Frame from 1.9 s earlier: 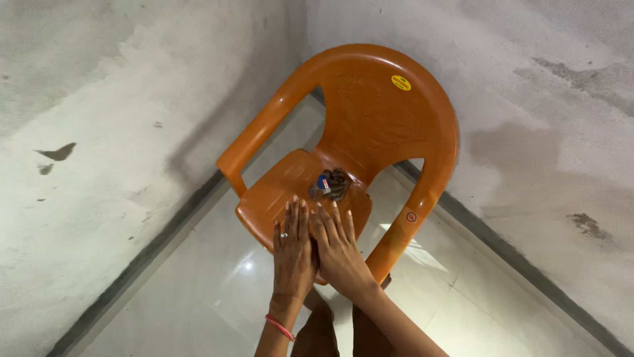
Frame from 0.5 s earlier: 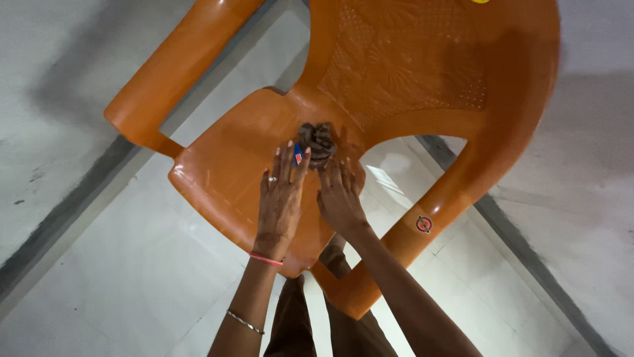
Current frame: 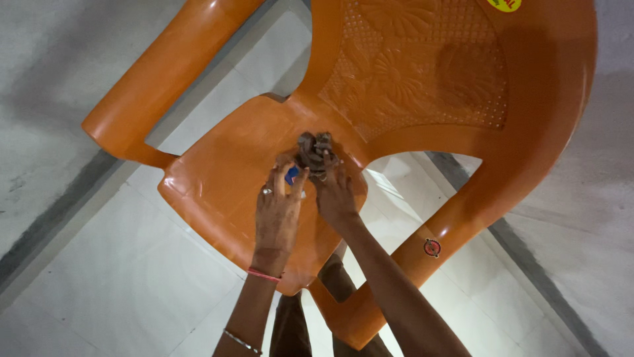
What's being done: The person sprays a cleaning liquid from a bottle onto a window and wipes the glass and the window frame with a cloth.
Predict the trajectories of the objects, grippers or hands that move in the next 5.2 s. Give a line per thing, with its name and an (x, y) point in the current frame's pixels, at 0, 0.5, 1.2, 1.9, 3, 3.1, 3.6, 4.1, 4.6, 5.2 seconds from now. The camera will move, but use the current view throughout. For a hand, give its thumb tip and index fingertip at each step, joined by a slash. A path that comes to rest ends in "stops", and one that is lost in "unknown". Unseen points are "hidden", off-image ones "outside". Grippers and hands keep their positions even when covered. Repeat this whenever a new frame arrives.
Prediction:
clear spray bottle with blue trigger head: (291, 177) (280, 182) (286, 291) outside outside outside outside outside outside hidden
brown and white zigzag cloth: (316, 154) (315, 200) (312, 238) outside hidden hidden hidden outside hidden hidden
left hand: (301, 195)/(304, 167) (283, 198)/(280, 188) (293, 326)/(280, 305) outside unknown
right hand: (323, 195)/(312, 174) (316, 197)/(325, 181) (331, 264)/(353, 234) outside unknown

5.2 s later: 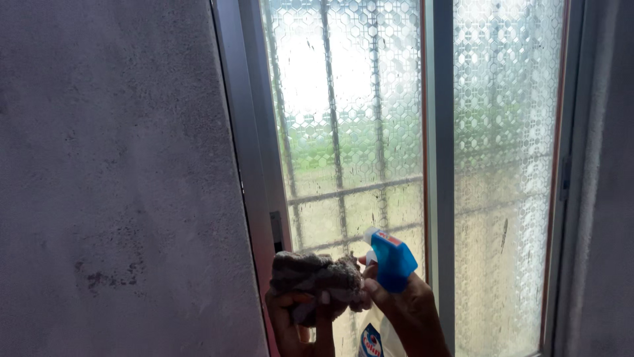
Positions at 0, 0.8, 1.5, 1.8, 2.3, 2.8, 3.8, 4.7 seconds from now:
clear spray bottle with blue trigger head: (384, 309) (369, 155) (320, 75) (324, 65) (362, 64) (390, 70) (362, 153) (405, 184)
brown and white zigzag cloth: (317, 283) (300, 135) (280, 100) (284, 103) (296, 105) (296, 106) (306, 163) (331, 177)
left hand: (324, 296)/(306, 296) (307, 145)/(288, 141) (294, 115)/(277, 106) (295, 117)/(279, 110) (295, 116)/(280, 113) (293, 115)/(278, 113) (302, 172)/(288, 169) (331, 181)/(317, 180)
right hand: (369, 283)/(369, 261) (353, 108)/(336, 102) (297, 22)/(297, 38) (299, 12)/(298, 23) (345, 18)/(346, 25) (386, 20)/(384, 28) (335, 114)/(334, 118) (393, 138)/(392, 147)

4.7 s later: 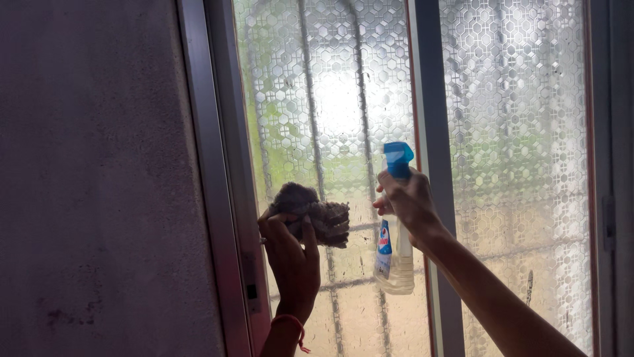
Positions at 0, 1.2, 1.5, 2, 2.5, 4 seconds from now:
clear spray bottle with blue trigger head: (395, 226) (388, 279) (367, 319) outside outside hidden
brown and white zigzag cloth: (308, 217) (312, 267) (302, 309) outside outside hidden
left hand: (308, 221)/(293, 220) (312, 275)/(297, 268) (303, 317)/(286, 310) outside outside unknown
right hand: (380, 175)/(383, 184) (368, 241)/(365, 235) (345, 281)/(341, 277) (304, 351)/(299, 340) outside unknown

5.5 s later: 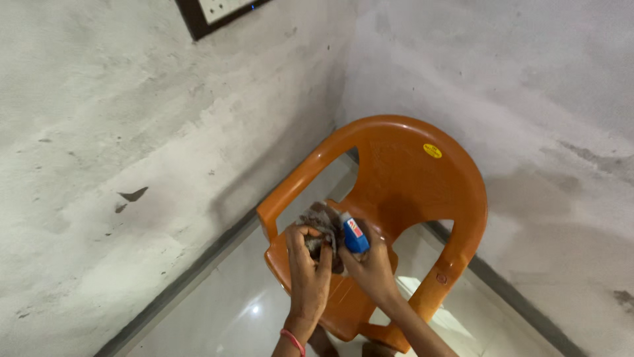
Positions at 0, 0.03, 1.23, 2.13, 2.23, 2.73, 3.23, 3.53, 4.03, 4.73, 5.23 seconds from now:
brown and white zigzag cloth: (322, 232) (320, 232) (339, 235) (328, 238) (326, 240) (342, 249) (434, 275) (544, 320) outside outside outside
left hand: (329, 242)/(318, 233) (328, 245)/(318, 235) (340, 247)/(337, 239) (329, 245)/(325, 238) (327, 248)/(323, 239) (342, 260)/(338, 248) (441, 289)/(424, 261) (528, 311)/(519, 286) outside outside outside
right hand: (341, 248)/(346, 224) (341, 252)/(345, 226) (350, 242)/(357, 229) (347, 236)/(357, 222) (349, 237)/(359, 221) (364, 261)/(368, 254) (447, 296)/(444, 280) (561, 342)/(554, 325) outside outside outside

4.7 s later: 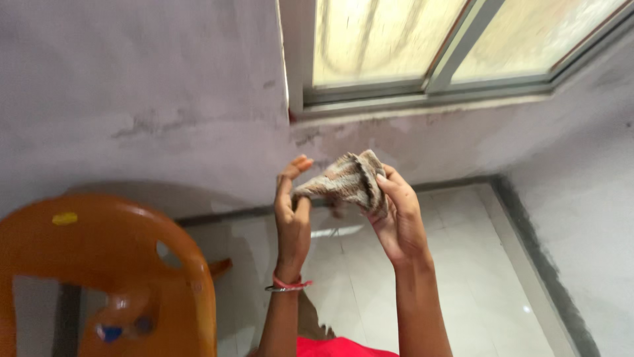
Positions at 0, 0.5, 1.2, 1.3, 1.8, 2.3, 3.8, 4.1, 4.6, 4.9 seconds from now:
brown and white zigzag cloth: (347, 184) (353, 143) (392, 97) (396, 90) (404, 87) (407, 88) (418, 81) (411, 79) (396, 77) (394, 65)
left hand: (304, 197)/(310, 160) (338, 120)/(356, 113) (367, 76)/(376, 77) (363, 70)/(375, 69) (362, 88)/(343, 82) (365, 92)/(332, 78) (403, 61)/(397, 68) (393, 74)/(388, 73) (362, 85)/(367, 82) (365, 70)/(365, 66)
right hand: (383, 178)/(370, 165) (394, 124)/(387, 112) (425, 56)/(401, 57) (434, 49)/(404, 51) (447, 60)/(431, 61) (463, 56)/(449, 57) (419, 94)/(431, 64) (432, 82)/(442, 44) (405, 88)/(410, 59) (409, 60)/(414, 35)

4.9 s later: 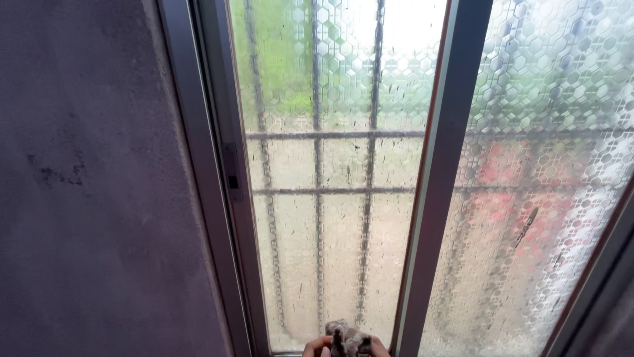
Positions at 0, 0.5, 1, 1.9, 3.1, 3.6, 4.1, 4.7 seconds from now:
brown and white zigzag cloth: (346, 339) (357, 264) (339, 125) outside outside outside outside outside
left hand: (327, 335)/(331, 328) (329, 273)/(332, 255) (286, 109)/(279, 61) outside outside outside outside outside
right hand: (342, 348)/(352, 320) (353, 269)/(368, 252) (340, 149)/(344, 124) outside outside outside outside outside

